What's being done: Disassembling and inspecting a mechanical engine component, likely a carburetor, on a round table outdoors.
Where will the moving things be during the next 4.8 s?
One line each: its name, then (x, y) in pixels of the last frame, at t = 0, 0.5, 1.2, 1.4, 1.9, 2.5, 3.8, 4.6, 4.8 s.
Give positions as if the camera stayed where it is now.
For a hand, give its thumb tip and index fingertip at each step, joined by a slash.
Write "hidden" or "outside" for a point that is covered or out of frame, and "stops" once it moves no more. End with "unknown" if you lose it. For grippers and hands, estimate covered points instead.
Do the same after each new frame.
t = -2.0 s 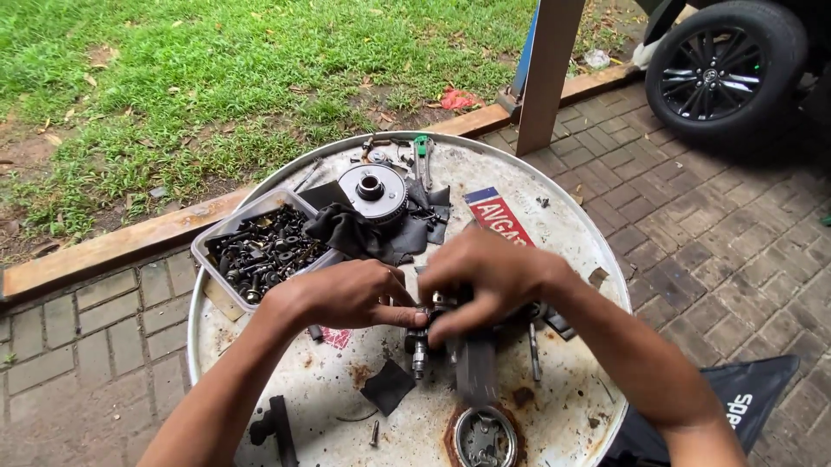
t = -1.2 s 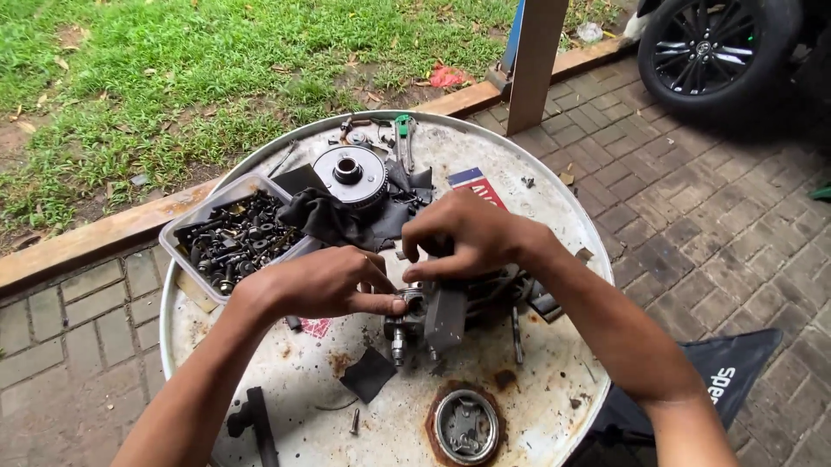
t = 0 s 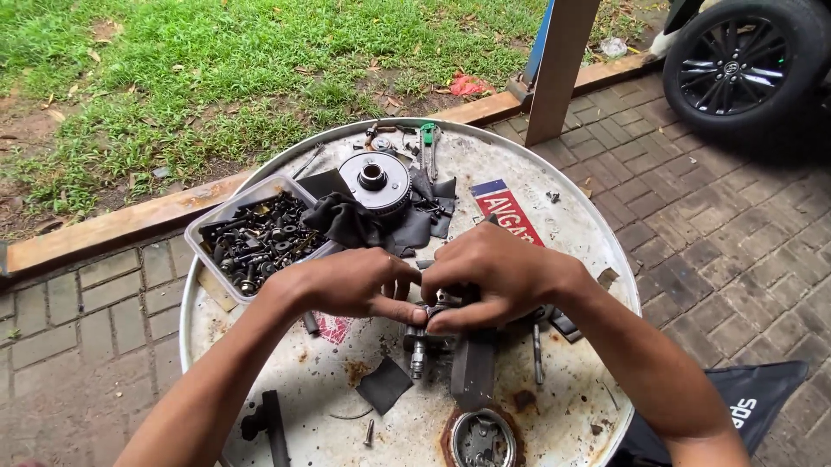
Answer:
wire brush: (478, 330) (476, 324) (477, 302) (479, 314) (478, 303) (478, 325) (481, 302) (484, 311) (478, 345)
left hand: (429, 326)/(421, 308) (444, 300)/(423, 289) (445, 278)/(430, 278) (443, 278)/(405, 279) (440, 283)/(408, 279) (444, 283)/(425, 280) (450, 287)/(433, 278) (441, 286)/(418, 281) (439, 287)/(416, 281)
right hand: (426, 329)/(444, 309) (429, 319)/(435, 299) (436, 293)/(426, 264) (431, 304)/(432, 282) (428, 283)/(428, 279) (433, 325)/(417, 286) (441, 289)/(458, 281) (439, 300)/(461, 290) (434, 340)/(453, 321)

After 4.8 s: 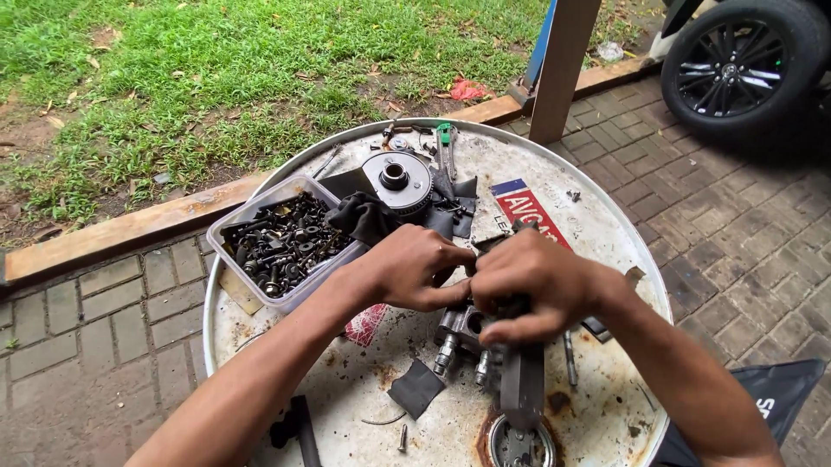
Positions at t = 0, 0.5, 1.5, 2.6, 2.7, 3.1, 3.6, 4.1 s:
wire brush: (522, 344) (526, 312) (534, 315) (531, 312) (531, 316) (531, 344) (531, 341) (532, 302)
left hand: (474, 286)/(449, 280) (475, 289)/(454, 284) (491, 299)/(468, 303) (479, 302)/(447, 303) (479, 301)/(447, 301) (473, 300)/(470, 286) (480, 295)/(470, 300) (476, 289)/(481, 293)
right hand: (477, 338)/(492, 319) (481, 293)/(493, 294) (495, 291)/(496, 292) (494, 295)/(495, 288) (493, 296)/(494, 291) (489, 334)/(496, 323) (491, 330)/(493, 324) (498, 285)/(498, 283)

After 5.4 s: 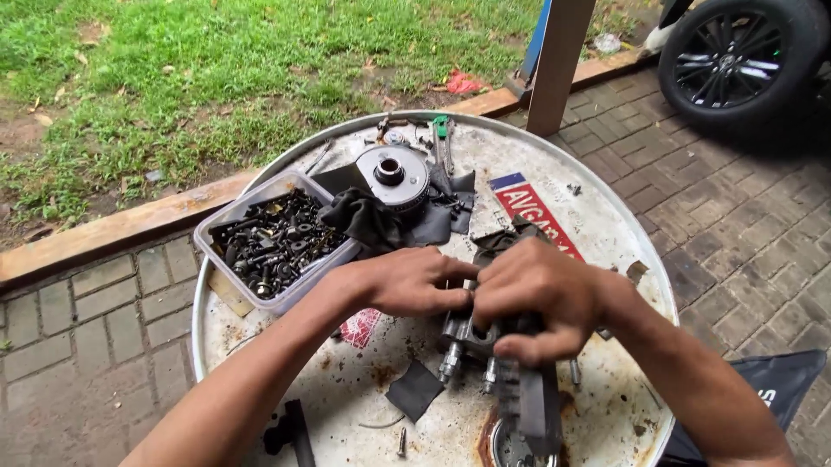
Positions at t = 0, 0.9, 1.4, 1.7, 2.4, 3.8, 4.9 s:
wire brush: (535, 366) (535, 323) (540, 291) (533, 325) (531, 359) (535, 311) (535, 380)
left hand: (477, 290)/(479, 297) (478, 295)/(477, 299) (479, 290)/(491, 289) (482, 291)/(483, 294) (477, 290)/(482, 291) (478, 294)/(482, 292) (479, 301)/(492, 275)
right hand: (496, 350)/(483, 340) (500, 304)/(494, 303) (510, 269)/(505, 267) (504, 314)/(495, 304) (498, 346)/(480, 327) (501, 294)/(496, 293) (504, 383)/(536, 340)

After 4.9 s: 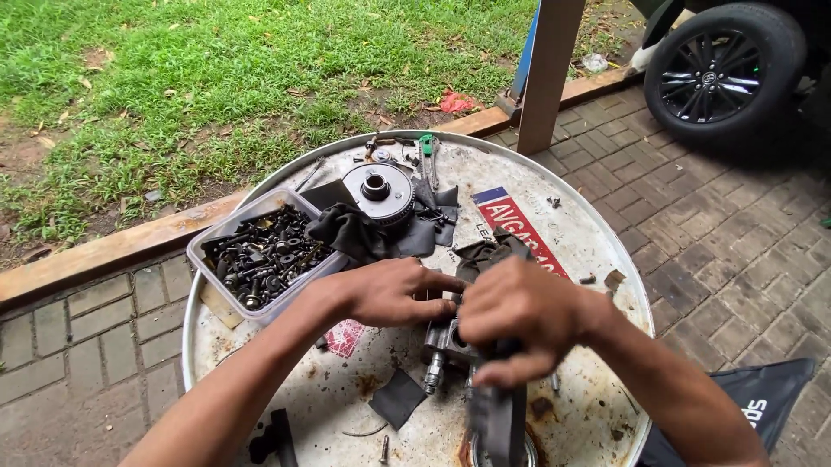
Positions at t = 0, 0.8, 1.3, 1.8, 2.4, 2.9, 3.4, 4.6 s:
wire brush: (501, 379) (497, 273) (580, 178) (526, 315) (509, 338) (506, 353) (508, 336) (502, 372)
left hand: (453, 308)/(470, 285) (454, 301)/(466, 293) (467, 312)/(465, 298) (462, 372)/(465, 291) (459, 378)/(455, 309) (454, 372)/(435, 324) (453, 368)/(424, 325) (445, 373)/(443, 327)
right hand: (471, 382)/(504, 342) (498, 222)/(489, 266) (670, 162)/(540, 164) (471, 314)/(501, 295) (449, 349)/(486, 329) (440, 373)/(494, 336) (446, 346)/(493, 320) (442, 402)/(452, 356)

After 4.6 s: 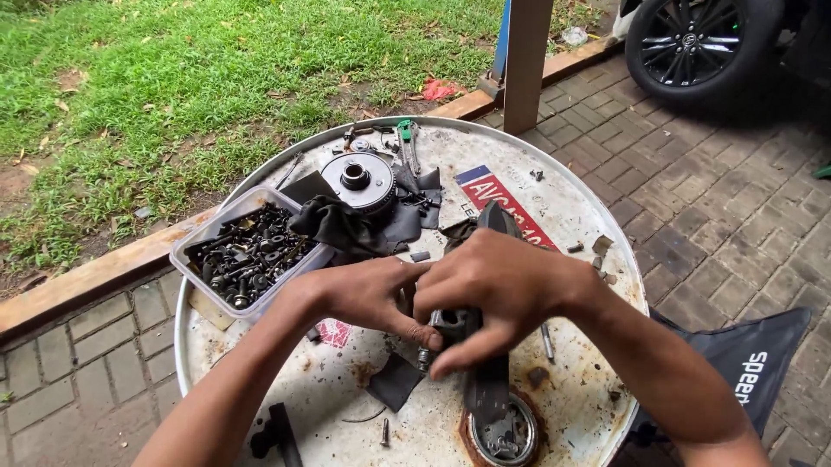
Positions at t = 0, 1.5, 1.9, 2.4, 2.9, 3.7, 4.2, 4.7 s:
wire brush: (490, 340) (497, 314) (495, 299) (496, 293) (488, 328) (497, 284) (494, 316) (491, 300)
left hand: (436, 349)/(433, 306) (440, 351)/(435, 313) (436, 349)/(446, 291) (450, 347)/(452, 282) (449, 346)/(440, 301) (448, 346)/(453, 281) (451, 344)/(441, 296) (447, 348)/(440, 294)
right hand: (432, 375)/(440, 330) (450, 350)/(422, 309) (449, 332)/(434, 294) (445, 319)/(441, 279) (435, 355)/(430, 317) (443, 290)/(442, 267) (435, 327)/(439, 302) (433, 298)/(436, 295)

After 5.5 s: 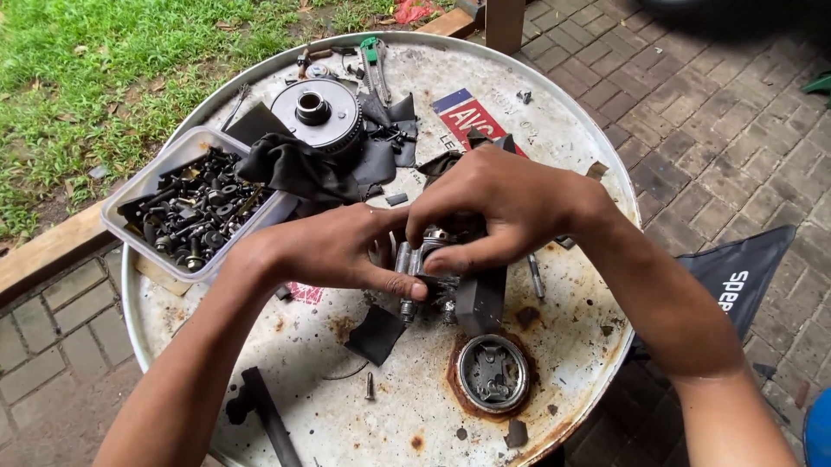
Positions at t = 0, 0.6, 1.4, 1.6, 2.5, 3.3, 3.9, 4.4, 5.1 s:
wire brush: (484, 253) (485, 252) (496, 259) (501, 227) (486, 241) (611, 181) (493, 254) (490, 244) (491, 256)
left hand: (425, 300)/(430, 238) (427, 300)/(422, 258) (425, 301)/(428, 217) (426, 300)/(436, 206) (428, 300)/(435, 211) (425, 297)/(437, 207) (424, 293)/(433, 216) (424, 297)/(432, 221) (425, 295)/(434, 210)
right hand: (429, 265)/(411, 256) (427, 252)/(419, 248) (451, 300)/(431, 254) (451, 270)/(435, 222) (437, 272)/(433, 237) (643, 55)/(547, 165) (437, 268)/(434, 252) (440, 258)/(437, 239) (442, 275)/(430, 255)

